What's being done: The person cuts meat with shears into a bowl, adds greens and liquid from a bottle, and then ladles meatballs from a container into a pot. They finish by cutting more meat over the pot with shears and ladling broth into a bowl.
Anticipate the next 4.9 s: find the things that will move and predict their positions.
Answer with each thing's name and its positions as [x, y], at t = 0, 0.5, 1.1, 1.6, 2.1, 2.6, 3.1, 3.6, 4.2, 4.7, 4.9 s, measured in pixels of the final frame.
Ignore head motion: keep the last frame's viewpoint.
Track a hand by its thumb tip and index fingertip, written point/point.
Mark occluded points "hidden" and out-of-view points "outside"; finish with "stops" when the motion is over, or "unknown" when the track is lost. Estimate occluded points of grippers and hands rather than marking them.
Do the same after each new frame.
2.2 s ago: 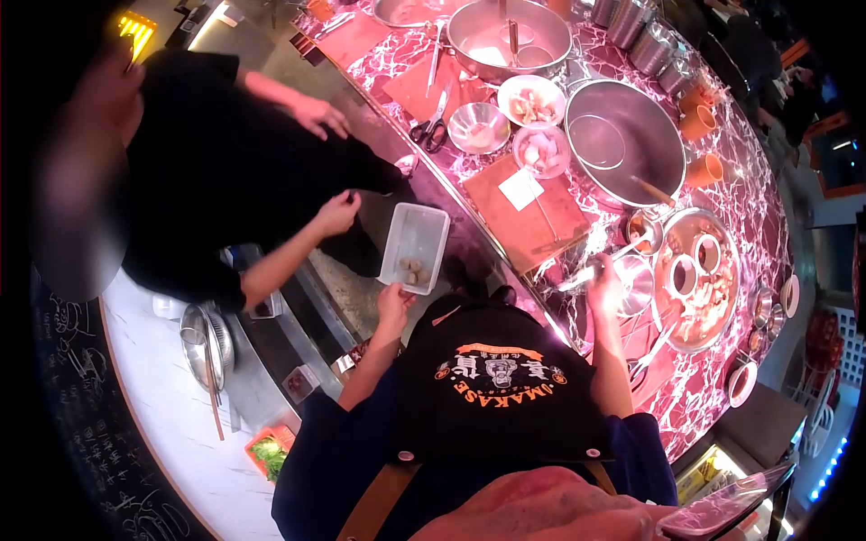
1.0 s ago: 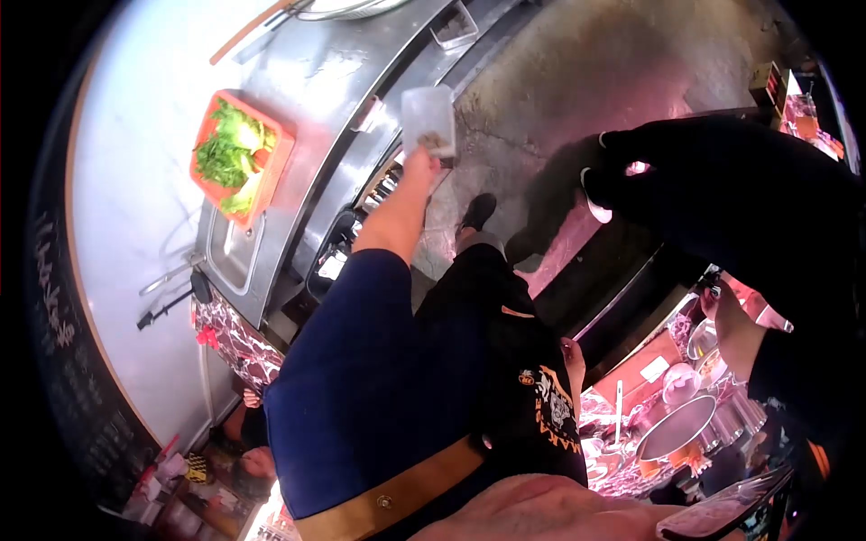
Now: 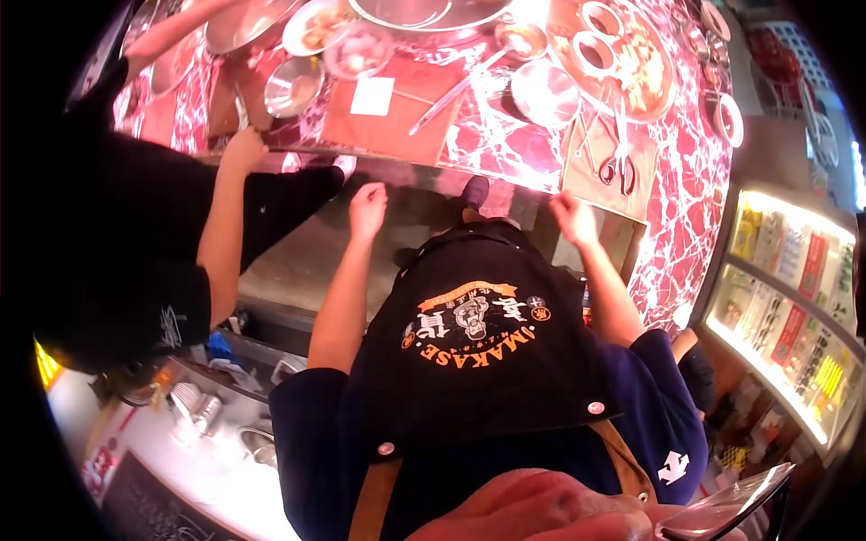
black-handled kitchen shears: [620, 149] [624, 147] [640, 149] [637, 147] [626, 136] stops
thin metal skewer: [585, 139] [580, 117] [529, 136] [433, 170] [402, 161] [402, 161] [416, 161] [425, 152] [410, 152] stops
left hand: [384, 190]/[387, 188] [580, 145]/[574, 134] [509, 168]/[508, 165] [412, 171]/[418, 170] [391, 173]/[396, 172] [389, 179]/[394, 180] [404, 178]/[409, 177] [420, 163]/[420, 163] [406, 158]/[405, 155] stops
right hand: [555, 204]/[558, 200] [614, 172]/[625, 164] [623, 175]/[632, 173] [618, 166]/[635, 169] [609, 160]/[628, 162] stops

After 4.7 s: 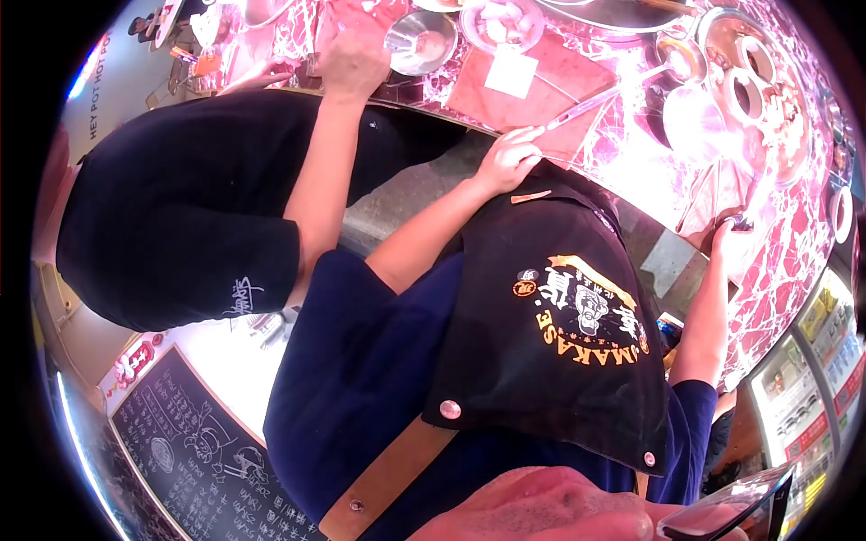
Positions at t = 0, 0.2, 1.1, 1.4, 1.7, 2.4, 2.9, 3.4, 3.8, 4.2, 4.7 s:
black-handled kitchen shears: [750, 206] [750, 207] [751, 208] [749, 206] [751, 208] [750, 210] [759, 214] [816, 167] [810, 144] [811, 146] [823, 163]
thin metal skewer: [547, 151] [549, 154] [582, 190] [575, 186] [567, 182] [569, 177] [627, 163] [723, 113] [790, 85] [787, 85] [791, 98]
left hand: [537, 159]/[538, 154] [538, 160]/[537, 155] [568, 194]/[567, 188] [562, 192]/[560, 186] [554, 189]/[552, 184] [564, 183]/[560, 179] [627, 172]/[626, 172] [719, 121]/[719, 112] [786, 84]/[781, 79] [781, 80]/[777, 78] [793, 87]/[791, 87]
right hand: [733, 217]/[750, 228] [734, 217]/[749, 229] [735, 219]/[748, 226] [735, 219]/[746, 226] [734, 219]/[748, 227] [733, 219]/[749, 227] [745, 228]/[753, 233] [815, 173]/[820, 172] [815, 168]/[815, 156] [813, 167]/[815, 160] [823, 192]/[827, 182]

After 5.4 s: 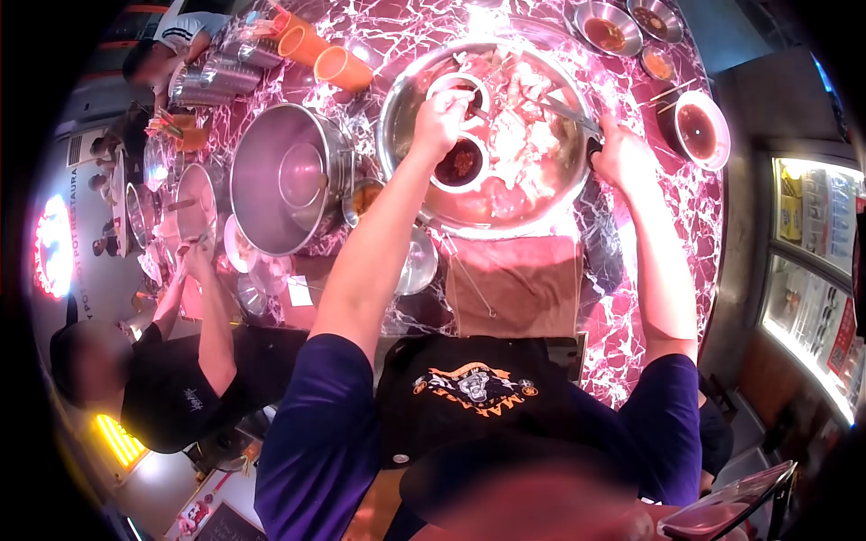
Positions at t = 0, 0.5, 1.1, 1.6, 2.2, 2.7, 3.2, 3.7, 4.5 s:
black-handled kitchen shears: [585, 126] [592, 124] [572, 168] [546, 247] [451, 300] [437, 329] [423, 326] [425, 319] [517, 278]
thin metal skewer: [479, 88] [494, 76] [489, 147] [464, 222] [381, 305] [374, 321] [370, 317] [379, 306] [380, 302]
piece of meat: [502, 65] [519, 72] [502, 122] [488, 208] [399, 276] [382, 298] [373, 296] [382, 292] hidden
left hand: [464, 101]/[470, 99] [471, 94]/[482, 91] [466, 169]/[480, 162] [452, 231]/[462, 226] [374, 315]/[381, 306] [368, 327]/[375, 323] [368, 325]/[373, 324] [376, 319]/[381, 316] [373, 314]/[376, 302]
right hand: [608, 149]/[609, 127] [604, 163]/[623, 128] [581, 219]/[606, 184] [565, 286]/[572, 258] [456, 328]/[474, 300] [447, 358]/[458, 333] [440, 353]/[444, 329] [440, 346]/[446, 321] [541, 310]/[541, 281]

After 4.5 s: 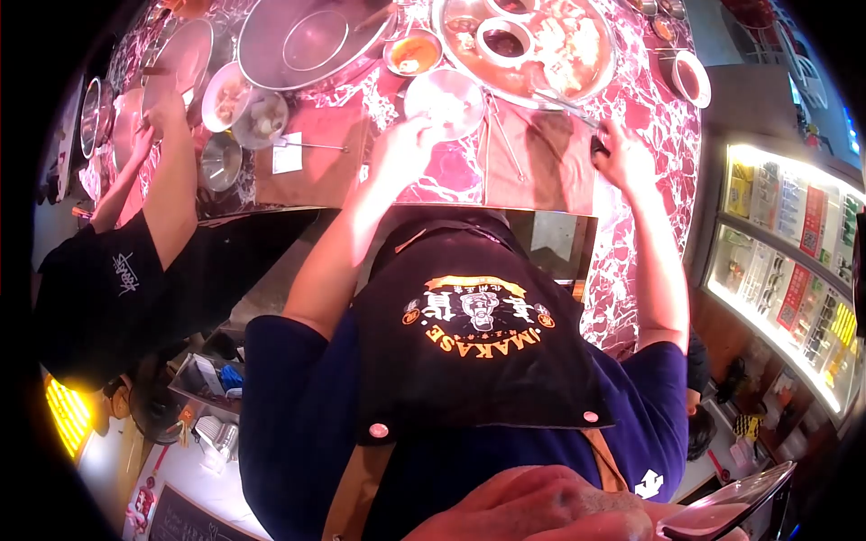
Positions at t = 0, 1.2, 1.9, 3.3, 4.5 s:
black-handled kitchen shears: [582, 119] [515, 118] [503, 139] [507, 125] [616, 46]
thin metal skewer: [441, 119] [448, 99] [410, 129] [409, 123] [415, 116]
left hand: [431, 131]/[432, 123] [437, 117]/[443, 108] [396, 143]/[399, 135] [397, 138]/[400, 131] [409, 126]/[409, 124]
right hand: [602, 149]/[604, 123] [536, 144]/[540, 112] [526, 162]/[525, 137] [523, 146]/[524, 114] [627, 67]/[631, 55]

